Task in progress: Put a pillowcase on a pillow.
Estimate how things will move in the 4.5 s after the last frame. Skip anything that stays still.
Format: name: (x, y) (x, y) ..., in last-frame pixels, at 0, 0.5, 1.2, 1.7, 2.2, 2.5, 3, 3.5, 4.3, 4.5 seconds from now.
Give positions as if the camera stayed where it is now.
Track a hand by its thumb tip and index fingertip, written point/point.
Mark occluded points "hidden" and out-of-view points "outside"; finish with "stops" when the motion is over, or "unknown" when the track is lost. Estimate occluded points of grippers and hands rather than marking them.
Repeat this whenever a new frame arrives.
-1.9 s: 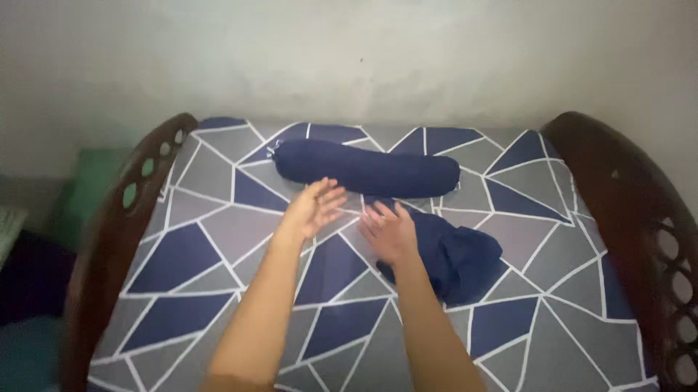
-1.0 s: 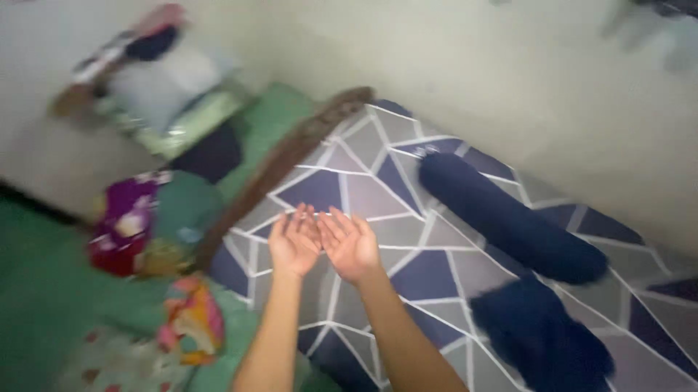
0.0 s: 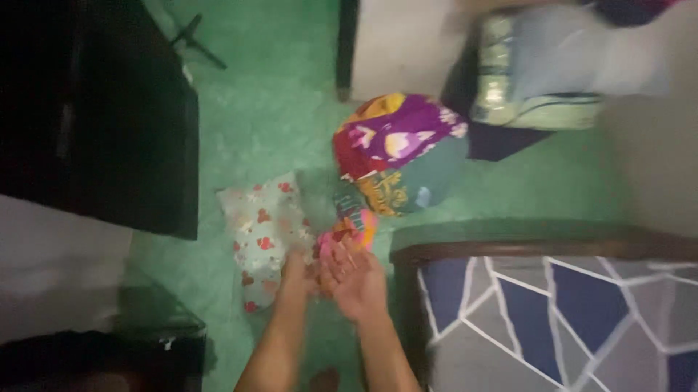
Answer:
mint cartoon-print pillow: (267, 240) (267, 240) (234, 215) (244, 169) (393, 116) (520, 82) outside outside outside outside
left hand: (299, 248)/(312, 248) (271, 287)/(288, 282) (234, 280)/(240, 286) (211, 202)/(209, 204) (366, 115)/(370, 130) (478, 53)/(471, 31) (618, 262)/outside (635, 152)/(625, 135) outside (669, 244)/(661, 235)
right hand: (360, 251)/(342, 242) (364, 250)/(341, 251) (294, 252)/(278, 259) (311, 260)/(296, 267) unknown

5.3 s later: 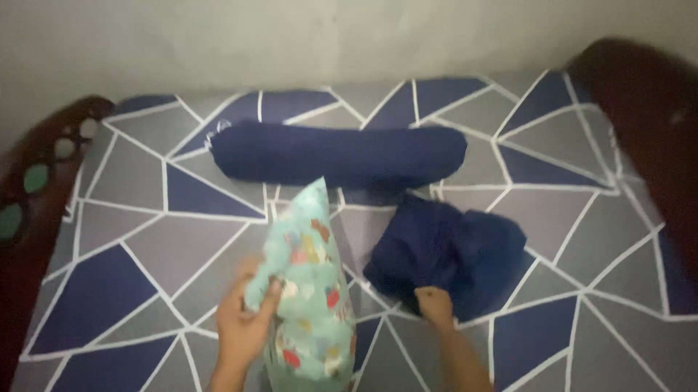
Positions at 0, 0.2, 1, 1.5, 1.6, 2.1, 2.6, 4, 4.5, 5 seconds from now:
mint cartoon-print pillow: (310, 299) (296, 296) outside outside outside outside outside outside outside outside
navy blue pillowcase: (447, 259) (469, 293) hidden hidden hidden hidden hidden hidden hidden hidden
left hand: (276, 282)/(268, 270) (269, 300)/(270, 297) outside outside outside (313, 334)/(309, 329) (271, 309)/(254, 293) (87, 310)/(103, 270) (126, 300)/(147, 298) (65, 307)/(107, 313)
right hand: (417, 290)/(419, 296) (398, 279)/(399, 276) (622, 339)/(518, 282) outside outside/(667, 115) unknown

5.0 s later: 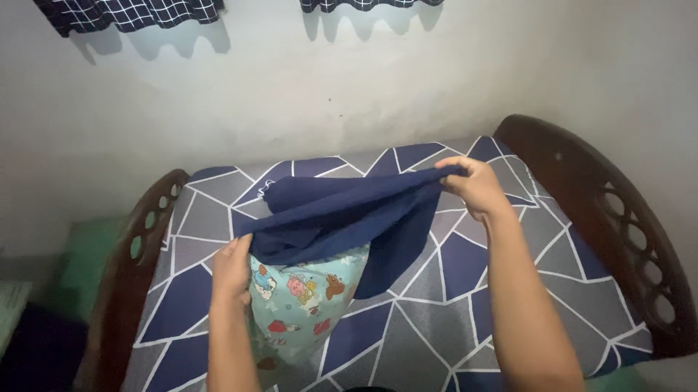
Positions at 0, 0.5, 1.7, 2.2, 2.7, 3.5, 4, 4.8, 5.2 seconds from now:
mint cartoon-print pillow: (300, 310) (305, 316) (336, 321) (329, 303) (326, 303) (390, 290) (388, 292) (396, 288) (363, 278)
navy blue pillowcase: (365, 223) (389, 219) (336, 248) (344, 248) (329, 242) (398, 234) (389, 240) (402, 222) (409, 221)
left hand: (249, 236)/(260, 241) (292, 267)/(286, 257) (254, 246)/(257, 236) (251, 244)/(262, 242) (230, 243)/(241, 244) (303, 281)/(309, 273) (293, 269)/(302, 261) (327, 260)/(313, 250) (327, 227)/(317, 213)
right hand: (446, 179)/(437, 167) (468, 148)/(472, 147) (415, 225)/(394, 238) (418, 275)/(401, 274) (428, 257)/(412, 260) (486, 232)/(468, 231) (497, 241)/(475, 228) (512, 225)/(498, 220) (509, 256)/(508, 254)

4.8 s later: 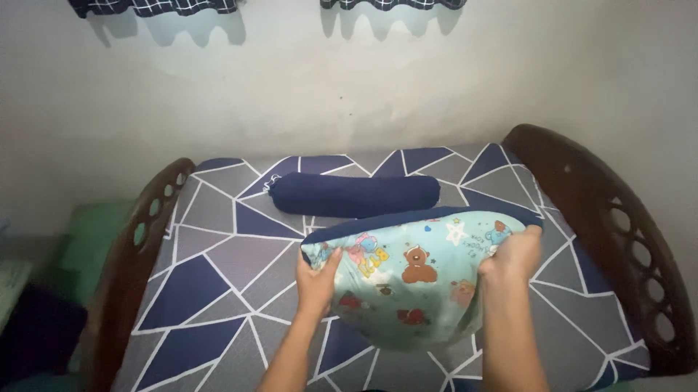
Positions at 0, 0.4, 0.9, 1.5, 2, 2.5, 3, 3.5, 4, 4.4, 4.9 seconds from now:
mint cartoon-print pillow: (406, 281) (374, 269) (344, 266) (349, 279) (339, 278) (350, 304) (363, 307) (363, 298) (356, 290) (351, 289) (349, 291)
navy blue pillowcase: (414, 217) (422, 216) (366, 209) (378, 216) (371, 217) (431, 253) (429, 242) (419, 239) (390, 235) (355, 235) (353, 232)
left hand: (339, 250)/(325, 240) (344, 216)/(334, 203) (313, 215)/(298, 191) (303, 220)/(292, 205) (311, 216)/(301, 199) (352, 237)/(342, 226) (360, 241)/(345, 231) (350, 235)/(337, 225) (324, 207)/(317, 219) (297, 200)/(291, 216) (283, 198)/(280, 206)
right hand: (523, 225)/(510, 219) (517, 256)/(515, 254) (457, 265)/(458, 252) (480, 271)/(484, 265) (464, 283)/(461, 275) (364, 247)/(367, 221) (381, 244)/(374, 231) (391, 258)/(383, 245) (360, 308)/(351, 292) (427, 264)/(434, 229) (482, 238)/(476, 233)

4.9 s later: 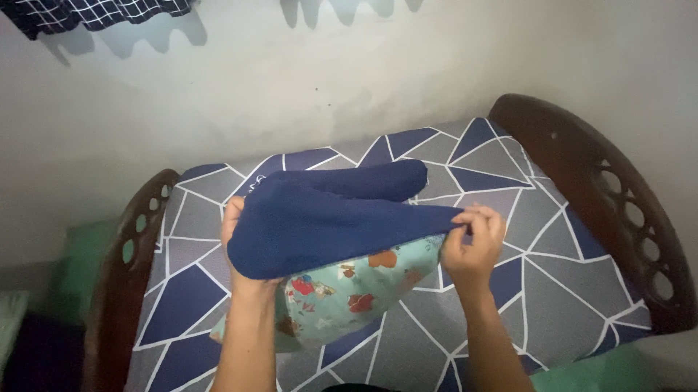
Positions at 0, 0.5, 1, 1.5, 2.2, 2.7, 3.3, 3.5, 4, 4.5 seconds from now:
mint cartoon-print pillow: (333, 289) (326, 290) (315, 289) (330, 290) (412, 279) (424, 282) (409, 278) (408, 277) (321, 263) (316, 267)
navy blue pillowcase: (333, 229) (317, 228) (320, 224) (318, 222) (385, 216) (413, 218) (406, 205) (411, 201) (356, 180) (329, 171)
left hand: (258, 202)/(255, 210) (229, 203)/(238, 194) (230, 197)/(236, 188) (214, 206)/(223, 191) (299, 273)/(294, 259) (322, 279)/(326, 271) (353, 267)/(324, 234) (345, 246)/(340, 242) (302, 205)/(285, 182) (297, 200)/(278, 181)
right hand: (463, 224)/(458, 219) (441, 262)/(449, 257) (462, 252)/(460, 241) (439, 222)/(425, 214) (453, 216)/(452, 199) (509, 229)/(497, 210) (503, 216)/(490, 193) (516, 201)/(505, 188) (446, 252)/(445, 258) (430, 199)/(437, 181)

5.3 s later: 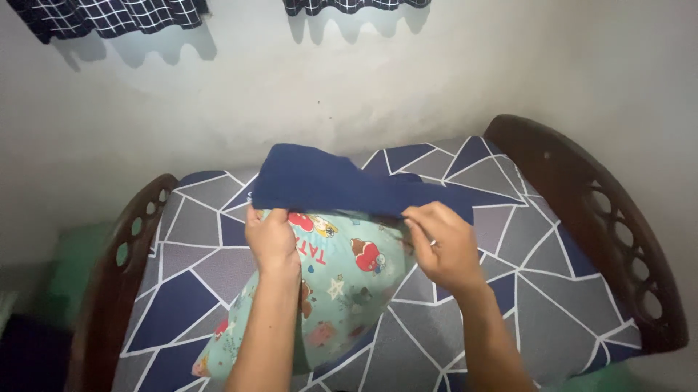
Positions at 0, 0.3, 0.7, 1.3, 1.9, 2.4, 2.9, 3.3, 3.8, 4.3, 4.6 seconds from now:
mint cartoon-print pillow: (322, 274) (319, 278) (313, 283) (330, 280) (323, 295) (315, 290) (311, 274) (321, 274) (320, 268) (362, 281) (415, 284)
navy blue pillowcase: (349, 187) (362, 203) (360, 220) (373, 206) (356, 230) (343, 217) (342, 202) (358, 205) (352, 182) (352, 202) (380, 206)
left hand: (285, 198)/(273, 187) (275, 198)/(267, 179) (268, 185)/(267, 175) (252, 184)/(272, 163) (246, 215)/(255, 187) (238, 197)/(250, 179) (252, 176)/(264, 165) (274, 176)/(287, 169) (259, 183)/(279, 166) (272, 238)/(286, 240) (329, 253)/(315, 244)
right hand: (415, 219)/(411, 209) (399, 255)/(395, 246) (379, 301)/(377, 297) (502, 237)/(475, 231) (497, 234)/(479, 229) (434, 254)/(429, 257) (427, 247)/(423, 251) (440, 239)/(428, 232) (403, 256)/(407, 236) (415, 225)/(424, 217) (403, 234)/(430, 217)

